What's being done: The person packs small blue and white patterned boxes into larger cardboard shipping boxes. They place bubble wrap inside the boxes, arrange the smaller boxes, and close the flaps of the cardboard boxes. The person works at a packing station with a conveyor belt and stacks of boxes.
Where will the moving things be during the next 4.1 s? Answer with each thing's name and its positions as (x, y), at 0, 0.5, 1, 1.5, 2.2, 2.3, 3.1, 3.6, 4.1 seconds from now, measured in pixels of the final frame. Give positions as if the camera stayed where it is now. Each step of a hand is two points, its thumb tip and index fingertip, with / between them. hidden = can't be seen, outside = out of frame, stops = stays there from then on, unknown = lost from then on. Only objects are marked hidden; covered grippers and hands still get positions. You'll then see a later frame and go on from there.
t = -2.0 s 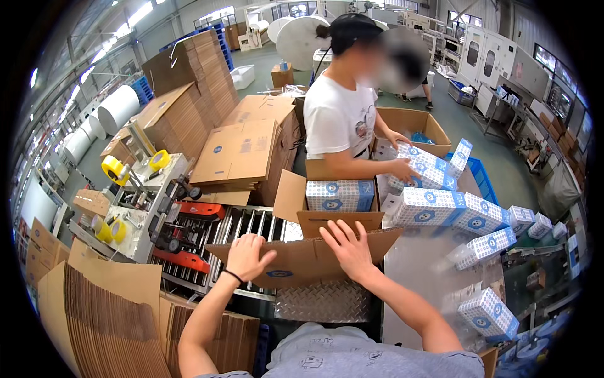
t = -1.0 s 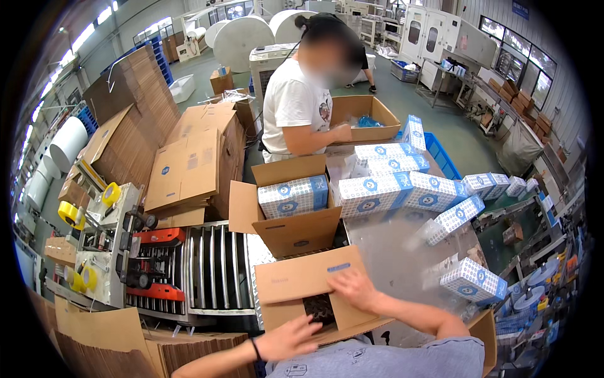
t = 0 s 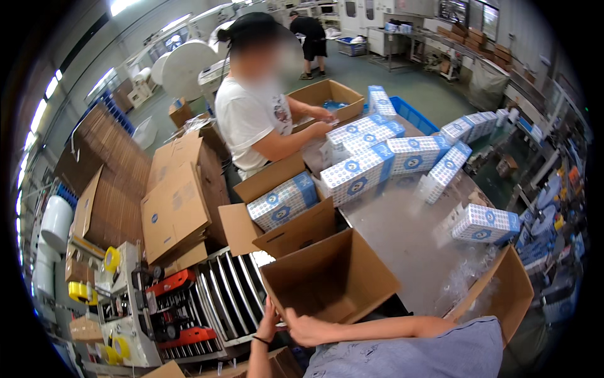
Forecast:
cardboard shipping box: (328, 282) (339, 291) (348, 278) stops
blue and white patterned pack: (445, 171) (445, 171) (446, 173) (422, 218) (344, 306) (341, 310) hidden hidden hidden
blue and white patterned pack: (412, 155) (412, 155) (412, 155) (415, 167) (404, 181) (398, 190) (366, 285) stops
blue and white patterned pack: (457, 131) (457, 131) (457, 131) (457, 131) hidden hidden (423, 172) (421, 214) (377, 234)
blue and white patterned pack: hidden (476, 123) (476, 123) (476, 123) (476, 123) (476, 123) (476, 123) (476, 123) (383, 168)
left hand: (270, 306)/(271, 298) (264, 313)/(260, 308) (358, 248)/(350, 234) (414, 234)/(428, 205) (342, 308)/(342, 290) (346, 315)/(344, 299) (372, 276)/(373, 270) (417, 240)/(402, 207) (352, 271)/(338, 245)
right hand: (288, 332)/(291, 317) (397, 256)/(394, 255) (435, 184)/(429, 174) (417, 177)/(415, 147) (431, 195)/(426, 175) (404, 233)/(399, 208) (420, 192)/(428, 164) (456, 207)/(456, 200) (385, 182)/(370, 153)

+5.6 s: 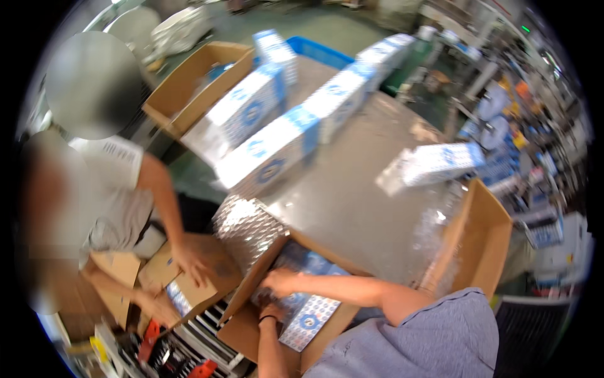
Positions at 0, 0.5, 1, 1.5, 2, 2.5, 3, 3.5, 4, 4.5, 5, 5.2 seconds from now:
cardboard shipping box: (293, 304) (293, 304) (293, 304) (293, 304) (293, 304) (293, 304) (293, 304) (293, 304) (293, 304) (292, 318) (291, 311) (291, 312)
blue and white patterned pack: (269, 153) (265, 154) (258, 162) (264, 169) (264, 169) (269, 172) (252, 177) (308, 292) (300, 302) (294, 309) hidden hidden
blue and white patterned pack: (338, 99) (338, 99) (338, 99) (338, 99) (338, 99) (338, 99) (309, 107) (299, 147) (276, 330) (271, 292) hidden hidden
small clear plastic packet: hidden hidden (439, 195) (298, 268) hidden hidden hidden hidden hidden hidden hidden hidden
small clear plastic packet: hidden hidden hidden hidden (431, 229) (334, 250) hidden hidden hidden hidden hidden hidden
left hand: (287, 304)/(272, 292) (245, 192)/(225, 154) (254, 184)/(246, 145) (260, 190)/(248, 150) (260, 190)/(246, 150) (274, 188)/(252, 158) (247, 183)/(228, 170) (281, 328)/(257, 312) (314, 312)/(294, 292) (283, 338)/(260, 328) (314, 286)/(304, 272) (336, 322)/(326, 304)
right hand: (276, 285)/(266, 282) (422, 212)/(434, 189) (436, 196)/(435, 192) (310, 266)/(303, 259) (424, 237)/(426, 228) (347, 259)/(341, 255) (327, 115)/(309, 83) (302, 150)/(279, 112) (306, 275)/(275, 286) (330, 246)/(319, 241) (309, 269)/(293, 271) (319, 270)/(304, 273)

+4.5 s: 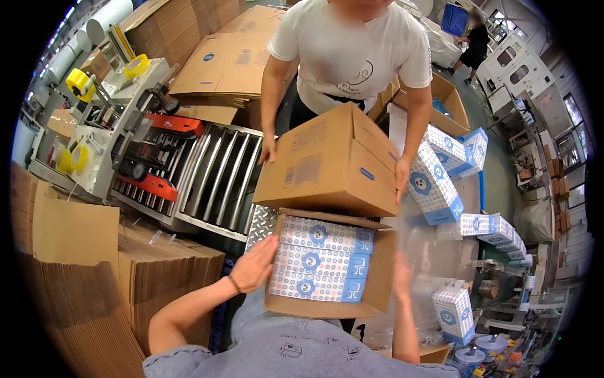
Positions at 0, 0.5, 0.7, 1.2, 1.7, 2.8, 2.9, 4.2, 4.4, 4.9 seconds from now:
cardboard shipping box: (326, 265) (322, 261) (322, 261) (311, 258) (204, 169) (129, 147) (129, 147) hidden hidden hidden
cardboard shipping box: hidden hidden hidden hidden hidden hidden hidden (153, 185) (288, 270) (281, 255)
left hand: (279, 266)/(283, 241) (332, 267)/(337, 253) (315, 302)/(322, 286) (284, 235)/(285, 221) (211, 148)/(215, 139) (181, 159)/(182, 153) (133, 173)/(133, 164) unknown
right hand: (385, 262)/(381, 252) (354, 256)/(349, 245) (350, 264)/(343, 254) (368, 261)/(372, 254) (265, 207)/(279, 207) (276, 233)/(277, 231) (283, 245)/(284, 241) (293, 228)/(306, 211) (321, 225)/(323, 210) (354, 254)/(352, 259)

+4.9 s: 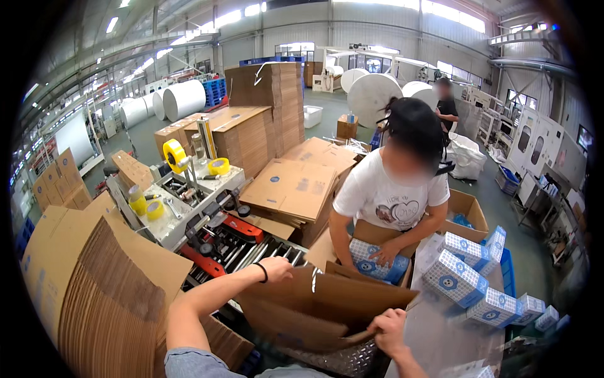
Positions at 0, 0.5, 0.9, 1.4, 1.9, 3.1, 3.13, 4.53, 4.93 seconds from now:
cardboard shipping box: (326, 307) (359, 324) (362, 339) (316, 316) (362, 334) (351, 351) stops
blue and white patterned pack: (493, 309) (493, 309) (493, 309) (493, 309) (493, 309) (493, 291) (493, 291) hidden hidden
blue and white patterned pack: (527, 310) (527, 310) (527, 310) (527, 310) (527, 310) (487, 343) (487, 344) (348, 359) (353, 355)
blue and white patterned pack: hidden hidden hidden hidden (532, 296) (532, 296) (532, 296) (532, 296) (479, 296)
left hand: (292, 276)/(288, 273) (352, 333)/(351, 326) (359, 346)/(370, 326) (248, 286)/(262, 289) (306, 323)/(309, 317) (423, 316)/(437, 303) (424, 315)/(439, 304) (330, 359)/(338, 354) (430, 314)/(446, 283)
right hand: (377, 332)/(375, 334) (380, 334)/(388, 311) (398, 334)/(392, 331) (353, 346)/(352, 340) (327, 350)/(329, 348) (459, 360)/(468, 338) (458, 363)/(468, 339) (354, 345)/(349, 340) (439, 307)/(440, 287)

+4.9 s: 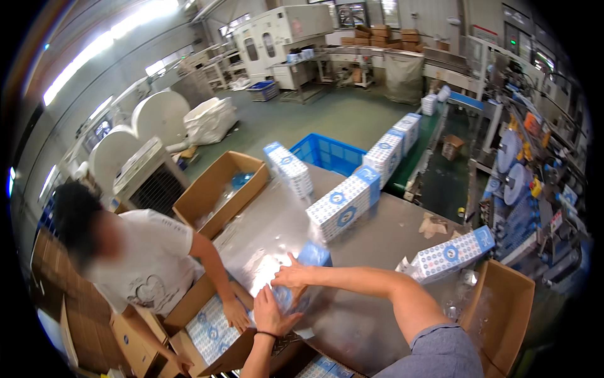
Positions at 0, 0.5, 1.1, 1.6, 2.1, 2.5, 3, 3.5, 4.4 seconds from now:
blue and white patterned pack: (300, 276) (285, 311) outside outside stops
blue and white patterned pack: (343, 204) (327, 253) (304, 296) (299, 368) stops
small clear plastic packet: hidden hidden hidden hidden hidden (463, 276) (468, 278) (446, 285) outside
left hand: (297, 311)/(268, 282) (262, 334)/(246, 310) outside outside outside (320, 374)/(320, 364) (317, 368)/(314, 355) (305, 372)/(306, 364) outside/(265, 373)
right hand: (302, 282)/(280, 268) (321, 272)/(293, 245) (352, 332)/(329, 308) (307, 371)/(286, 374) (368, 332)/(367, 323) (454, 293)/(460, 274) (475, 280)/(473, 279) (446, 286)/(446, 283) (302, 368)/(291, 357)

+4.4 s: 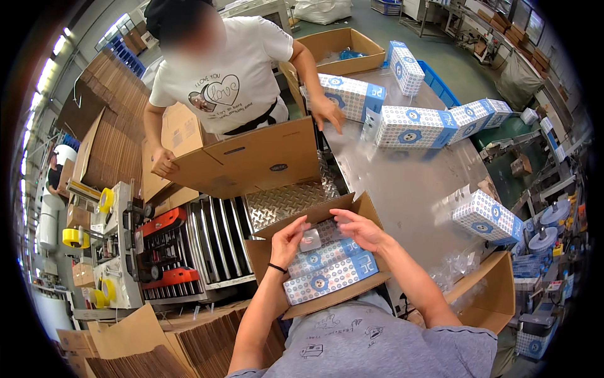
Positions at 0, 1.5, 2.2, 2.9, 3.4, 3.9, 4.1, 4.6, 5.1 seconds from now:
cardboard shipping box: (319, 260) (319, 260) (319, 260) (312, 261) (306, 260) (264, 265) (217, 251) (147, 235) (143, 256)
blue and white patterned pack: (415, 128) (377, 203) (318, 258) (321, 252) hidden hidden hidden hidden hidden
blue and white patterned pack: (468, 119) (412, 163) (311, 232) (313, 232) hidden hidden hidden hidden hidden
left hand: (301, 237)/(301, 217) (338, 238)/(327, 194) (306, 281)/(312, 260) (336, 271)/(338, 250) (296, 279)/(287, 256) (244, 246)/(242, 234) (205, 229)/(198, 221) (175, 229)/(165, 222) (193, 233)/(192, 230)
right hand: (342, 225)/(334, 211) (405, 170)/(406, 131) (317, 236)/(296, 228) (342, 205)/(328, 188) (354, 236)/(345, 234) (330, 255)/(337, 244) (278, 248)/(291, 240) (196, 210)/(197, 197) (236, 245)/(239, 244)

